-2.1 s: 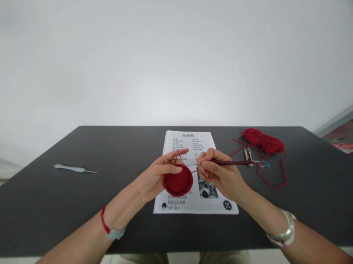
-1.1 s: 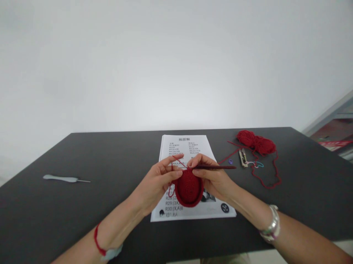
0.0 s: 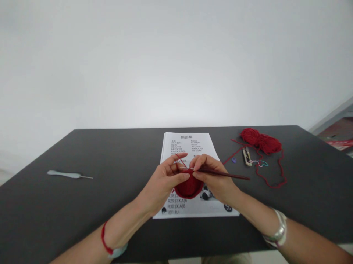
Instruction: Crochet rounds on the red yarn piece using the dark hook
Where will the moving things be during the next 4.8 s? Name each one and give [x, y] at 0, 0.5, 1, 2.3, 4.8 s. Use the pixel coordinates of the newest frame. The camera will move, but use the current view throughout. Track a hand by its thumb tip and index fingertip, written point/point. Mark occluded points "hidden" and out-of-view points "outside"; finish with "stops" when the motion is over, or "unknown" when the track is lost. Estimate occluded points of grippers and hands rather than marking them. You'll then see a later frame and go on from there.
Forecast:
red crochet piece: [189, 185] [191, 186] [184, 183] [182, 179] hidden
left hand: [194, 176]/[188, 155] [191, 171]/[188, 155] [190, 170]/[183, 152] [186, 169]/[180, 153] unknown
right hand: [193, 175]/[198, 172] [195, 172]/[201, 169] [196, 168]/[200, 165] [197, 171]/[203, 175] [179, 220]/[173, 189]

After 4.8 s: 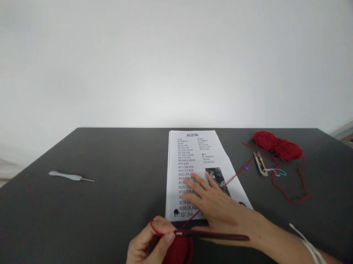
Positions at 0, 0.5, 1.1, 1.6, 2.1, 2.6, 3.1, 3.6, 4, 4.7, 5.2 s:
red crochet piece: hidden outside [210, 180] [202, 182] [202, 182] [200, 180] [199, 179] [195, 173] [197, 181] [199, 182] [191, 167]
dark crochet hook: hidden [233, 241] [262, 172] [248, 172] [246, 171] [250, 174] [252, 184] [243, 204] [234, 209] [241, 189] [243, 173]
right hand: [187, 235]/[179, 197] outside/[194, 230] [232, 162]/[233, 167] [222, 169]/[223, 169] [224, 170]/[229, 171] [219, 170]/[229, 175] [217, 173]/[226, 180] [213, 181]/[217, 191] [211, 185]/[211, 198] [210, 173]/[214, 178] [219, 165]/[226, 176]

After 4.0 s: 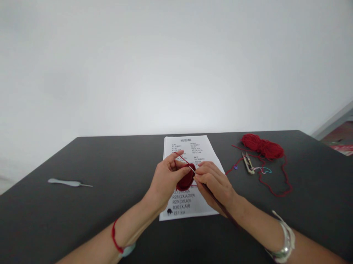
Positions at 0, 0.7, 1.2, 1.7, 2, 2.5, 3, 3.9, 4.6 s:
red crochet piece: [186, 178] [188, 180] [180, 167] [181, 168] [183, 172] [188, 185] [179, 179] [176, 182] [184, 178]
dark crochet hook: [215, 199] [221, 182] [222, 168] [225, 172] [219, 164] [211, 192] [225, 170] [220, 165] [230, 174]
left hand: [195, 167]/[186, 152] [197, 168]/[184, 149] [187, 164]/[184, 146] [187, 165]/[186, 149] [187, 165]/[185, 149] [198, 170]/[186, 147] [186, 166]/[185, 148] [188, 174]/[190, 151] [193, 169]/[188, 150]
right hand: [197, 180]/[197, 191] [196, 171]/[199, 174] [203, 163]/[209, 172] [201, 167]/[205, 173] [202, 163]/[208, 166] [195, 175]/[195, 183] [201, 165]/[207, 168] [205, 166]/[212, 167] [202, 169]/[210, 172]

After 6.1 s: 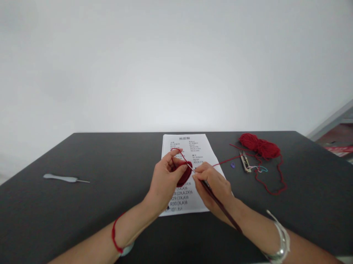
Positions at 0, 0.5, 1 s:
red crochet piece: [184, 174] [187, 181] [185, 182]

